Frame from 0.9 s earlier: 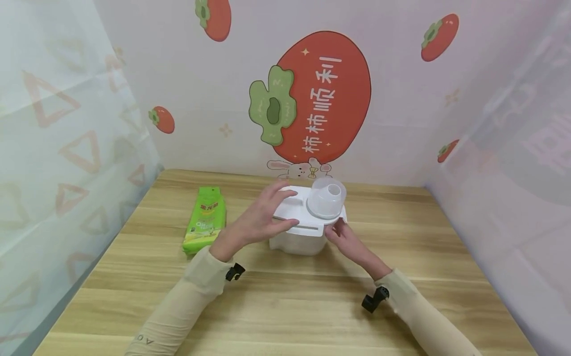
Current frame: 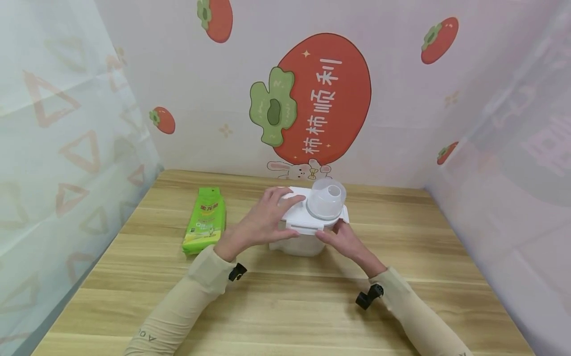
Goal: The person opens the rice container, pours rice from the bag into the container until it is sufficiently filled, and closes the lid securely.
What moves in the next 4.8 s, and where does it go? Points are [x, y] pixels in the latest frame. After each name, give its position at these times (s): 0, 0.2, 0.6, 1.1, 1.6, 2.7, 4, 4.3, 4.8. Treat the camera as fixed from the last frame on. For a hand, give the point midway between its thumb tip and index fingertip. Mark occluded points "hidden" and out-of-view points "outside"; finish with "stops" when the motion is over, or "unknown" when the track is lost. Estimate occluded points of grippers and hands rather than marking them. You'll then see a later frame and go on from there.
left hand: [301, 218] [303, 220] [303, 224] [302, 225] [302, 225] [299, 223] [284, 205] [283, 202] [287, 209]
right hand: [317, 220] [317, 222] [318, 222] [318, 222] [319, 221] [330, 218] [324, 217] stops

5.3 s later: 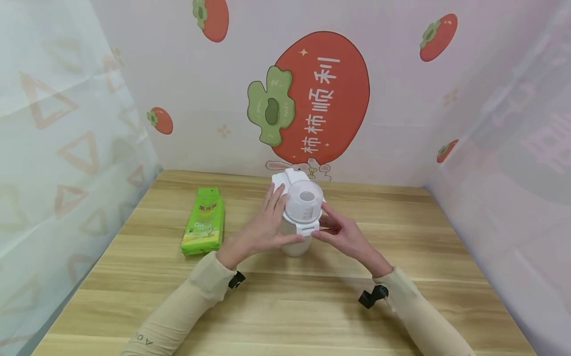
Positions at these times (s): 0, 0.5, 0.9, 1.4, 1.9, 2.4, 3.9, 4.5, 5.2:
white plastic rice container with lid: [298, 215] [298, 215] [298, 215] [298, 216] [299, 217] [305, 227] [300, 217] stops
left hand: [296, 216] [296, 216] [295, 216] [296, 216] [295, 220] [300, 230] [276, 210] [269, 199] [286, 208]
right hand: [314, 217] [315, 218] [315, 218] [315, 217] [322, 212] [322, 198] [333, 202] [329, 210] [327, 208]

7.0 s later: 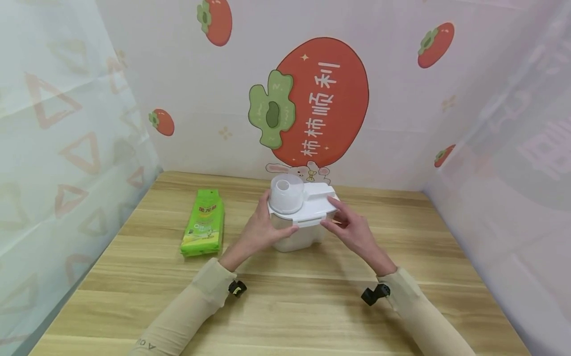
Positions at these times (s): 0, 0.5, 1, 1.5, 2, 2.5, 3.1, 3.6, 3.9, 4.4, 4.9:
left hand: [287, 209] [286, 209] [285, 209] [286, 207] [286, 208] [286, 207] [284, 209] [284, 213] [282, 210] [278, 203] [274, 199]
right hand: [325, 212] [325, 212] [325, 211] [323, 212] [324, 212] [323, 211] [339, 205] [337, 200] [336, 201] [333, 208] [329, 217]

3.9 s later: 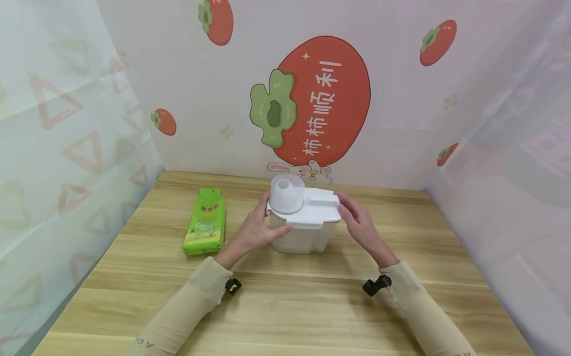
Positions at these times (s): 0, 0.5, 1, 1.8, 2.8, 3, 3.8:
white plastic rice container with lid: [302, 217] [302, 214] [300, 210] [302, 208] [299, 203] stops
left hand: [284, 209] [279, 202] [276, 198] [306, 224] [325, 224] [325, 223] [330, 218]
right hand: [338, 200] [335, 207] [331, 216] [332, 215] [331, 215] [331, 215] [332, 207]

